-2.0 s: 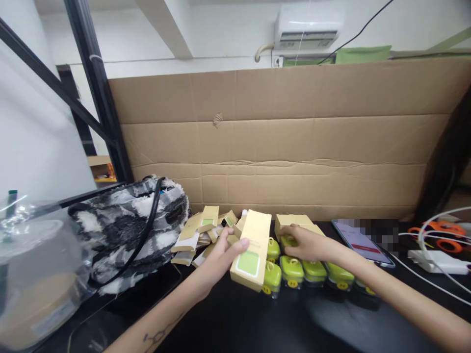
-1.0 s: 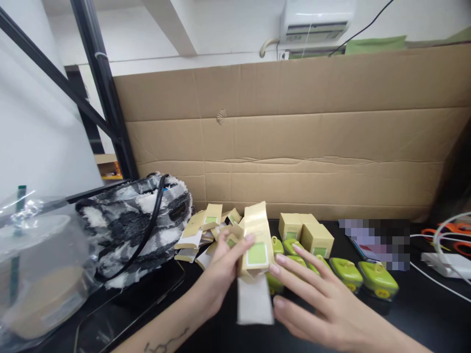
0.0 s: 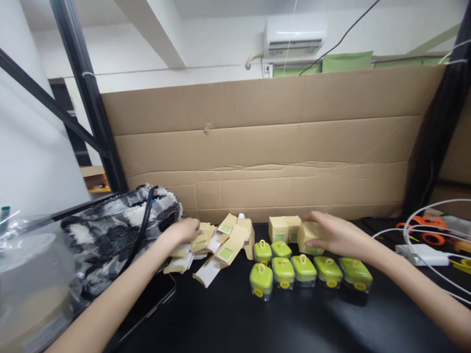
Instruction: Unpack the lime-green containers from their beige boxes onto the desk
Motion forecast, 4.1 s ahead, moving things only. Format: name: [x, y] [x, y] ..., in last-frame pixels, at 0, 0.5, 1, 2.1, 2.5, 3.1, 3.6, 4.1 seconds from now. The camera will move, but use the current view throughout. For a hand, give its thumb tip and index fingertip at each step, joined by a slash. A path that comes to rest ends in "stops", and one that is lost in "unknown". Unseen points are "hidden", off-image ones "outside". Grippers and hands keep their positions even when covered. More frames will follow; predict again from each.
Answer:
beige box with green label: [184, 243] [188, 224] stops
beige box with green label: [311, 238] [271, 272] [253, 291] [247, 281] [250, 267] [252, 269] [232, 234] [232, 231]
beige box with green label: [293, 228] [293, 228] [293, 228] [293, 228] [293, 228] [293, 228] [296, 228] [298, 219]
lime-green lid with loop: hidden hidden hidden [303, 225] [297, 246] stops
clear container base: hidden hidden hidden [294, 232] [299, 255] [300, 256] [301, 257] hidden
left hand: [205, 232]/[200, 231] [269, 285]/[261, 233] [267, 320]/[264, 275] [246, 260]/[254, 259] [246, 255]/[255, 259] [248, 253]/[264, 263] [235, 218]/[227, 216] [280, 287]/[276, 267]
right hand: [308, 240]/[304, 224] [282, 285]/[273, 246] [287, 302]/[280, 288] [297, 237]/[297, 221] [297, 249]/[291, 239] [285, 298]/[267, 292] [291, 224]/[288, 219] [299, 223]/[292, 208]

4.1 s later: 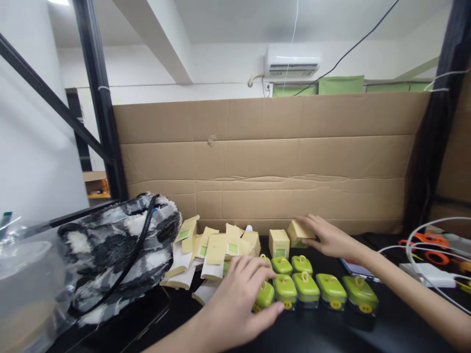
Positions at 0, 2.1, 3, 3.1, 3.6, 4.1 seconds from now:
beige box with green label: [300, 233] [263, 305] [259, 277] [264, 286] [248, 258] [212, 234]
lime-green lid with loop: hidden [304, 316] [320, 262] stops
left hand: [282, 307]/[278, 284] [249, 290]/[260, 288] [257, 279]/[250, 269] [261, 285]/[255, 277] [240, 242]/[255, 245] [225, 212]/[221, 202]
right hand: [300, 238]/[293, 221] [302, 306]/[281, 281] [298, 322]/[273, 292] [302, 317]/[275, 306] [306, 303]/[288, 288] [275, 237]/[273, 231]

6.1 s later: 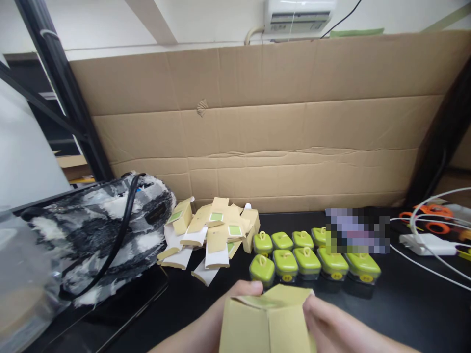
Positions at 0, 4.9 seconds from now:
beige box with green label: [266, 322] [272, 214]

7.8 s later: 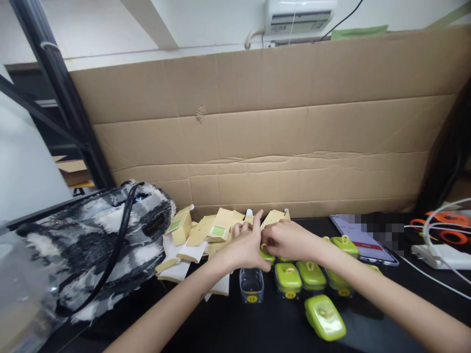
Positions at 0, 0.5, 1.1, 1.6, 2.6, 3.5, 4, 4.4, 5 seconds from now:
lime-green lid with loop: [267, 254] [291, 219] [303, 231] hidden hidden hidden hidden hidden hidden
lime-green lid with loop: [288, 276] [288, 276] [289, 279] [298, 250] hidden hidden hidden hidden hidden
clear container base: [289, 292] [289, 292] [291, 291] [290, 283] [283, 288] stops
lime-green lid with loop: [285, 252] [285, 252] hidden hidden hidden [299, 233] hidden hidden hidden
lime-green lid with loop: [306, 250] [306, 250] [306, 250] [306, 250] [306, 250] [306, 250] [306, 250] [301, 246] [319, 228]
left hand: [268, 270]/[261, 214] [273, 265]/[263, 213] [297, 310]/[287, 231] [301, 308]/[285, 232] [297, 269]/[287, 220] [296, 259]/[291, 229] [302, 259]/[300, 233] [305, 260]/[299, 232] [304, 263]/[298, 226]
right hand: [260, 250]/[269, 249] [288, 215]/[292, 216] [297, 279]/[298, 275] [304, 237]/[305, 242] [284, 251]/[286, 248] [294, 229]/[297, 228] [304, 242]/[308, 238] [297, 241]/[300, 240] [317, 218]/[320, 220]

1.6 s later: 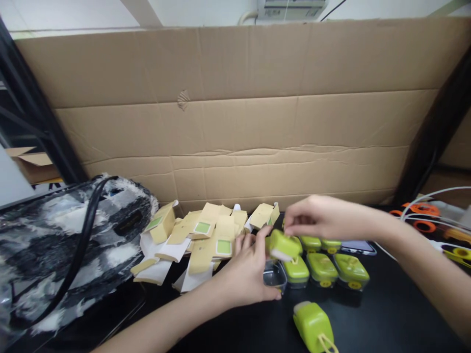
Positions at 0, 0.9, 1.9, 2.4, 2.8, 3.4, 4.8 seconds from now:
clear container base: [274, 278] [266, 286] stops
lime-green lid with loop: [291, 245] [291, 245] [291, 245] [291, 245] [288, 241] [305, 222] hidden
left hand: [284, 303]/[271, 228] [281, 264]/[273, 215] [281, 254]/[277, 224] [287, 254]/[286, 228] [290, 254]/[286, 227] [289, 257]/[285, 221] [306, 294]/[291, 235]
right hand: [289, 233]/[290, 237] [270, 246]/[272, 243] [281, 223]/[284, 223] [290, 236]/[294, 233] [283, 236]/[286, 235] [302, 213]/[306, 214] [300, 256]/[312, 262]

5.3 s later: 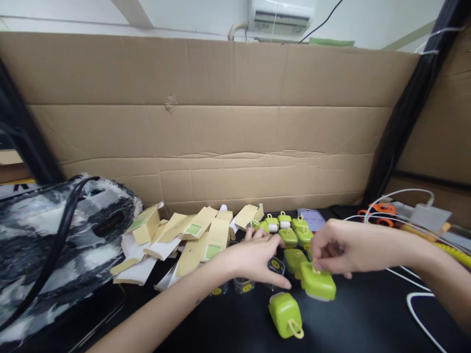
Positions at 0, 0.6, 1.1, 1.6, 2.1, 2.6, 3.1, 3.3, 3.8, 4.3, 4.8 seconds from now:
lime-green lid with loop: [318, 281] [342, 272] [351, 281] [358, 301] stops
lime-green lid with loop: [295, 259] [295, 259] [295, 259] [287, 246] [316, 302] [311, 291] stops
lime-green lid with loop: [320, 261] [320, 261] [320, 261] [319, 261] [317, 262] [315, 262] [333, 251] [336, 267] [333, 263] stops
lime-green lid with loop: [288, 236] [288, 236] hidden hidden hidden hidden hidden hidden [297, 236] [352, 231] [348, 255]
left hand: [285, 287]/[282, 256] [270, 283]/[284, 254] [308, 285]/[296, 227] [292, 285]/[282, 225] [297, 262]/[293, 224] [325, 282]/[303, 218] [321, 257]/[303, 218] [295, 241]/[290, 211] [295, 240]/[287, 217] [298, 248]/[287, 215] [310, 237]/[300, 219]
right hand: [321, 267]/[325, 277] [340, 255]/[350, 263] [343, 262]/[352, 272] [292, 242]/[296, 248] [316, 277]/[322, 283] [310, 252]/[312, 258] [332, 241]/[336, 247] [329, 251]/[332, 256] [285, 232]/[290, 232] [342, 221]/[353, 227] [316, 233]/[317, 230]

